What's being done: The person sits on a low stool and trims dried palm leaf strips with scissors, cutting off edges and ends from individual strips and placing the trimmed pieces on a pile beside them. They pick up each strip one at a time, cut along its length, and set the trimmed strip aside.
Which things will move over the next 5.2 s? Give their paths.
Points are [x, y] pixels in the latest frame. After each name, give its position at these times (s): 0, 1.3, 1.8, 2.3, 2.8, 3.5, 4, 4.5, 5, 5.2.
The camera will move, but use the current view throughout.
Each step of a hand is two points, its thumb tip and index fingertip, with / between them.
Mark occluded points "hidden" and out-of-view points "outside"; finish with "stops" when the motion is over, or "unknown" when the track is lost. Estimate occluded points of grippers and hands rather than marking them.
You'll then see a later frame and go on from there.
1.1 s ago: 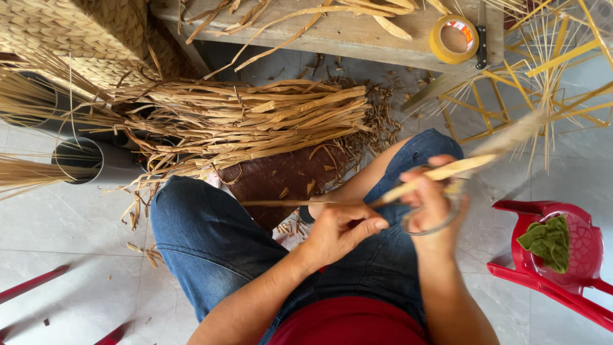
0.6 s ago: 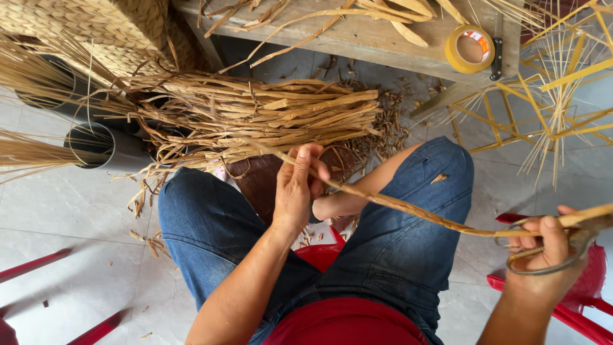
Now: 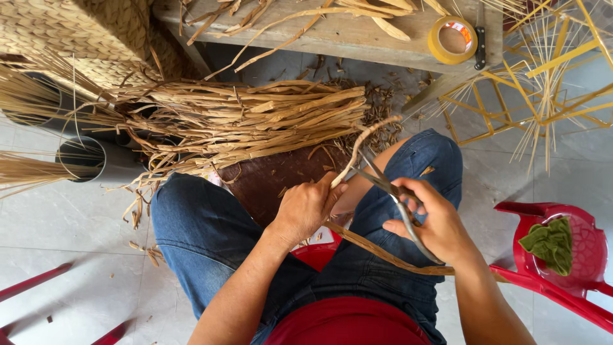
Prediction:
large metal scissors: [395, 195] [338, 193] [312, 179] outside [390, 133] [413, 145] [377, 142] [341, 178] stops
dried palm leaf strip: [359, 241] [285, 207] [248, 172] outside hidden hidden hidden hidden hidden hidden
dried palm leaf strip: hidden hidden hidden hidden hidden [259, 181] [247, 186] [248, 189] stops
left hand: [344, 185]/[336, 184] [186, 144]/[209, 133] [158, 140]/[174, 112] [296, 117]/[288, 104] [309, 133]/[310, 116] [325, 184]/[330, 173] [334, 171]/[331, 159] [312, 159]/[322, 147] [321, 164]/[332, 155] [323, 165]/[335, 155]
right hand: [387, 227]/[397, 184] [343, 224]/[345, 199] [327, 175]/[319, 161] outside [371, 135]/[376, 119] [388, 156]/[401, 140] [352, 159]/[368, 134] [326, 213]/[343, 167] [324, 207]/[340, 172] [327, 208]/[340, 176]

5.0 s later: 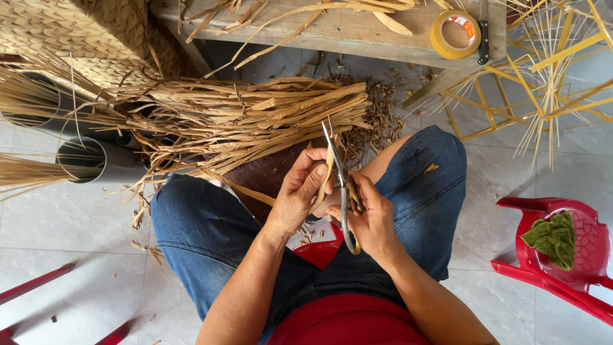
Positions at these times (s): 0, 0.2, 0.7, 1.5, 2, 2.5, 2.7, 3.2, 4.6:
large metal scissors: [342, 179] [346, 180] [349, 181] [416, 160] [454, 167] [484, 179] [475, 184] [401, 193] outside
dried palm leaf strip: [253, 194] [254, 194] [254, 197] [282, 185] [310, 175] [326, 222] [320, 219] [364, 208] outside
left hand: [324, 167]/[335, 157] [326, 167]/[338, 158] [330, 173]/[341, 164] [358, 204]/[352, 201] [193, 149]/[203, 149] [185, 169]/[200, 153] [273, 174]/[291, 164] [348, 202]/[347, 199] [309, 136]/[301, 120]
right hand: [327, 209]/[343, 174] [330, 210]/[343, 178] [332, 209]/[348, 178] [375, 179]/[389, 156] [420, 176]/[433, 155] [453, 192]/[465, 170] [449, 207]/[470, 174] [393, 222]/[394, 197] outside

